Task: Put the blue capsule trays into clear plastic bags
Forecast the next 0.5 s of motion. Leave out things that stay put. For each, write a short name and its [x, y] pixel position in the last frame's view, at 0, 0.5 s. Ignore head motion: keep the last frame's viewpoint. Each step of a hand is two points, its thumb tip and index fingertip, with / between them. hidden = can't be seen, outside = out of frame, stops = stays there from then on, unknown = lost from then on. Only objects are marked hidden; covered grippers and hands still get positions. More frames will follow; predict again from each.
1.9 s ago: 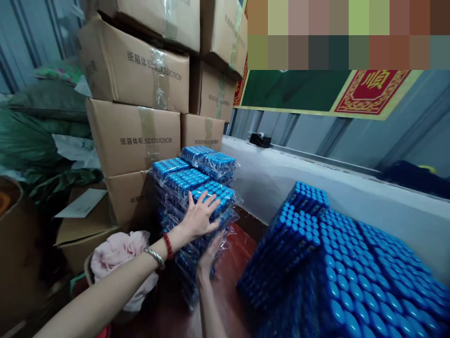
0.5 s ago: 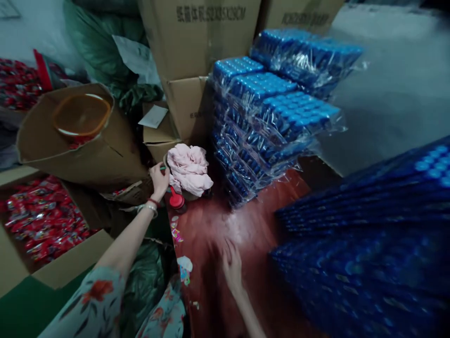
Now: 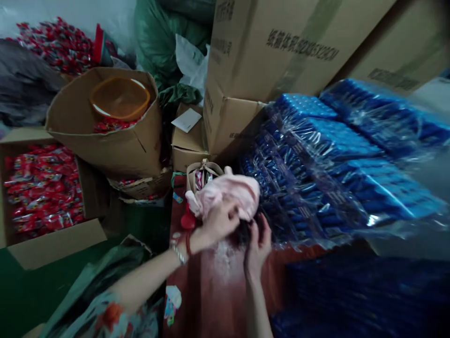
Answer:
pink cloth: [229, 194] [216, 280]
left hand: [232, 216]/[238, 213] [221, 281]/[229, 279]
right hand: [255, 228]/[261, 217] [241, 243]/[240, 241]

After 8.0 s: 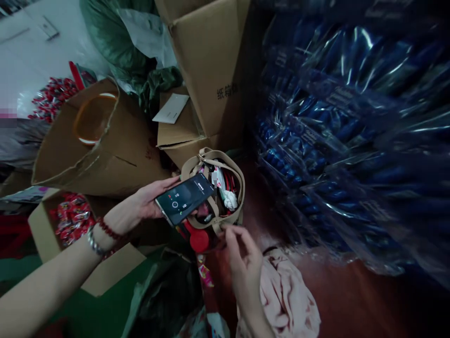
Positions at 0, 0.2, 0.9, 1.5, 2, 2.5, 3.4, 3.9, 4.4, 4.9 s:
black smartphone with rainbow lanyard: [185, 198] [189, 194] [215, 188] [221, 193] [214, 193] [205, 191] [204, 191] [204, 190] [206, 190] [211, 190]
left hand: [180, 181]/[194, 188] [188, 176]/[196, 185] [193, 164]/[202, 173] [193, 207]/[188, 208] [196, 183]/[191, 196] [167, 184]/[163, 202] [166, 186]/[163, 203] [166, 186]/[163, 202] [170, 184]/[166, 200] [185, 176]/[181, 192]
right hand: [227, 228]/[219, 227] [224, 203]/[212, 201] [237, 203]/[223, 188] [308, 292]/[319, 281] [310, 287]/[306, 268] unknown

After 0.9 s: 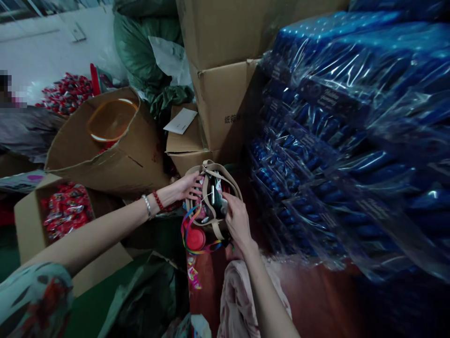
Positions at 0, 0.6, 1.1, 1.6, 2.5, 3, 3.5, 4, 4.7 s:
black smartphone with rainbow lanyard: [214, 194] [220, 199] [213, 199] [205, 196] [204, 196] [204, 195] [206, 195] [211, 196] [216, 201]
left hand: [199, 172]/[205, 180] [196, 207]/[191, 208] [199, 188]/[194, 199] [174, 186]/[170, 201] [172, 188]/[170, 201] [172, 187]/[169, 201] [176, 186]/[173, 199] [190, 181]/[187, 194] [187, 201]/[185, 200]
right hand: [232, 209]/[221, 195] [284, 295]/[294, 286] [287, 294]/[285, 277] unknown

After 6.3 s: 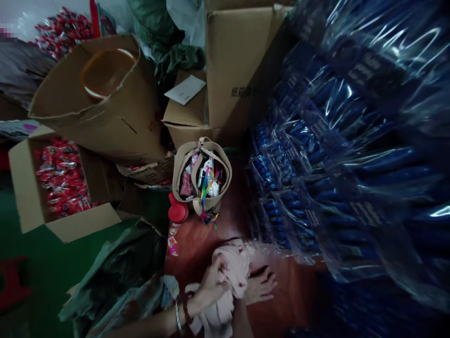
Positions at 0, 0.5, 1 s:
pink cloth: [225, 282] [182, 258] [183, 173]
left hand: [243, 295]/[250, 283] [163, 180]/[152, 170] [195, 325]/[212, 307]

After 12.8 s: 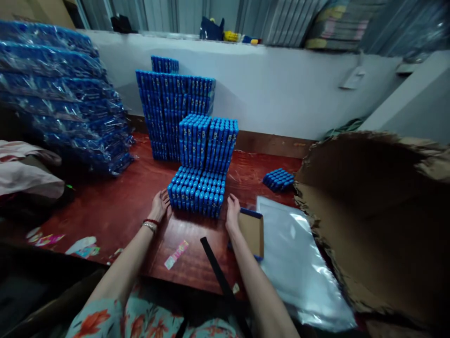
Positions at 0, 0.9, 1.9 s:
shallow blue-edged cardboard tray: [250, 233] [214, 247] hidden
left hand: [162, 192]/[168, 189] [200, 291]/[210, 294] [190, 198]/[202, 197]

